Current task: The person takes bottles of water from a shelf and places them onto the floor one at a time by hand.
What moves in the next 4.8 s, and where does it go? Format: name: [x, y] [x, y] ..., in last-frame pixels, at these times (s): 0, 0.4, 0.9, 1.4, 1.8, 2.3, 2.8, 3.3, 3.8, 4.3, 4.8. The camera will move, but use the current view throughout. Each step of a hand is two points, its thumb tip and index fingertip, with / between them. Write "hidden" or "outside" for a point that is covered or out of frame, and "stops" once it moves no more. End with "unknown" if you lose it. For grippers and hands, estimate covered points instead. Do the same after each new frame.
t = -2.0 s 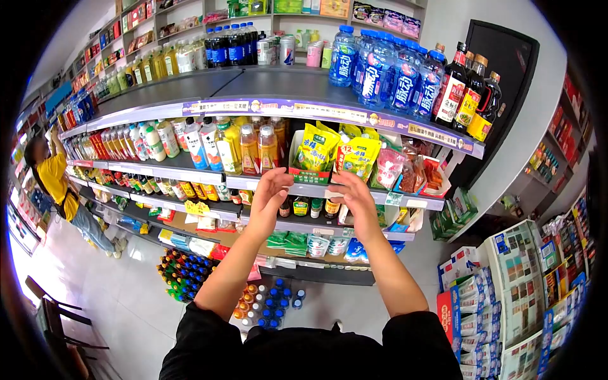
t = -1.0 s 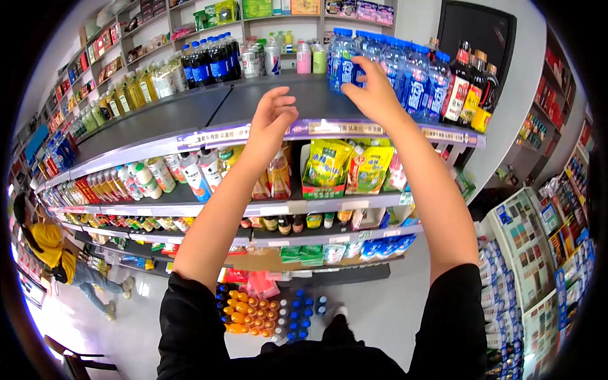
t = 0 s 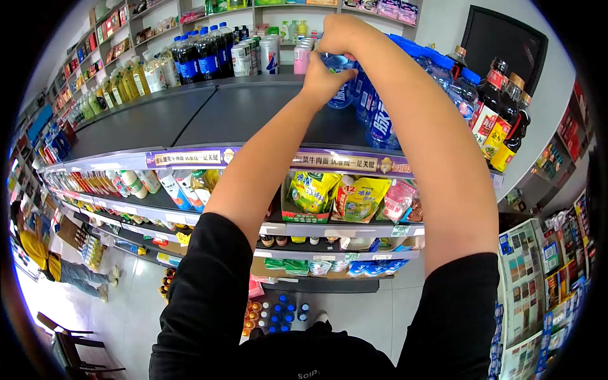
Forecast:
blue Mizone drink bottle: [337, 78] [284, 79] [239, 318] [285, 351] [303, 344] [300, 332] [296, 328] stops
left hand: [358, 75]/[326, 52] [308, 67]/[273, 33] [242, 343]/[225, 296] [291, 361]/[284, 343] [298, 347]/[301, 344] [297, 334]/[300, 334] [294, 329]/[297, 330] [293, 329]/[293, 328] [279, 322]/[276, 316] [252, 309]/[245, 292] [200, 256]/[191, 227]
right hand: [324, 47]/[338, 46] [241, 15]/[287, 6] [211, 322]/[209, 306] [283, 352]/[289, 344] [304, 348]/[309, 342] [300, 337]/[305, 331] [299, 332]/[301, 327] [299, 334]/[302, 328] [299, 328]/[302, 319] [296, 299]/[298, 286] [298, 256]/[301, 231]

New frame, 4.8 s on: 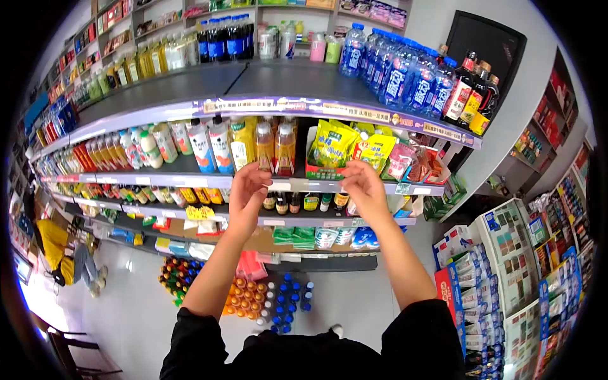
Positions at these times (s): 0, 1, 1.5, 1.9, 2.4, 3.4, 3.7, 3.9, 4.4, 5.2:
blue Mizone drink bottle: [352, 51] [352, 51] [356, 61] [354, 60] [350, 60] [308, 273] [331, 305] [333, 314] [324, 328] [307, 322]
left hand: [266, 187]/[261, 160] [348, 56]/[334, 45] [360, 62]/[354, 48] [360, 60]/[353, 47] [349, 58]/[327, 42] [317, 291]/[309, 251] [337, 316]/[327, 291] [335, 322]/[324, 305] [320, 336]/[320, 332] [307, 327]/[307, 326]
right hand: [349, 181]/[351, 160] [339, 37]/[348, 23] [340, 42]/[347, 31] [337, 40]/[344, 29] [325, 33]/[331, 29] [309, 276]/[314, 254] [333, 309]/[334, 294] [334, 318]/[335, 306] [326, 332]/[326, 324] [309, 328]/[309, 321]

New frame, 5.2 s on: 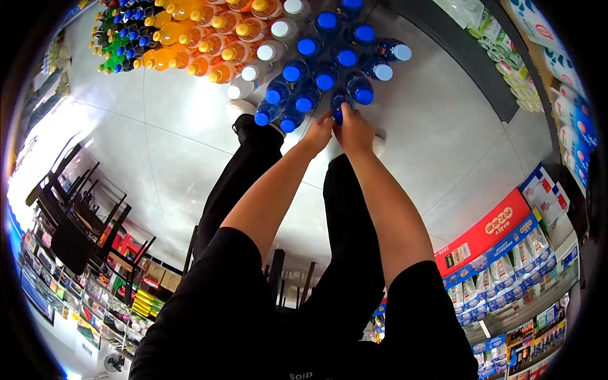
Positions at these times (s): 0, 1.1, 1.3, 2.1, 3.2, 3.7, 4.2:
left hand: [332, 121]/[334, 112] [341, 157]/[346, 144] [386, 214]/[387, 165] unknown
right hand: [336, 124]/[345, 108] [394, 207]/[411, 172] [438, 254]/[464, 207] unknown

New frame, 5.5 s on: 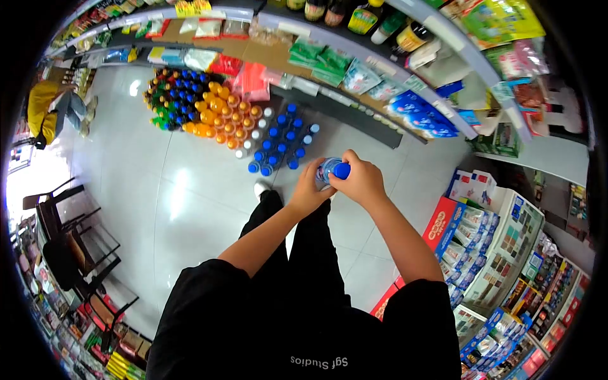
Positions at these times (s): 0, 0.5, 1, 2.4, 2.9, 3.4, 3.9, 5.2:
blue Mizone drink bottle: [330, 172] [333, 155] [325, 140] hidden [327, 136] stops
left hand: [334, 188]/[324, 161] [322, 160]/[328, 159] [322, 144]/[326, 141] [351, 126]/[352, 107] [428, 56]/outside unknown
right hand: [332, 176]/[345, 165] [333, 161]/[341, 154] [325, 144]/[331, 136] [359, 126]/[367, 112] [485, 112]/[512, 79] unknown

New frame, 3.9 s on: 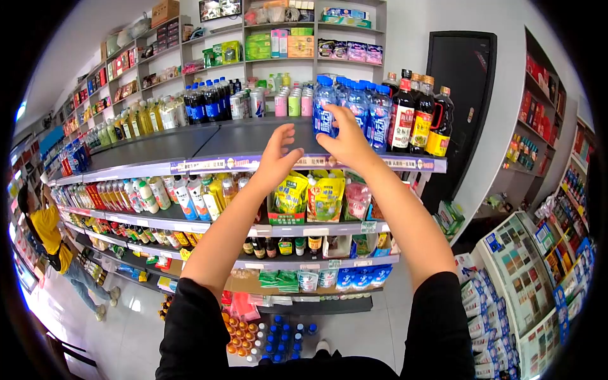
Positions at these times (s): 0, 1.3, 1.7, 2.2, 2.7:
blue Mizone drink bottle: [325, 107] [321, 118] [308, 113] [282, 177] [297, 271]
left hand: [299, 152]/[293, 126] [337, 110]/[312, 97] [326, 110]/[296, 91] [289, 193]/[259, 159] [293, 300]/[276, 266]
right hand: [320, 136]/[327, 108] [314, 88]/[319, 84] [296, 84]/[310, 82] [240, 157]/[261, 140] [271, 281]/[274, 263]

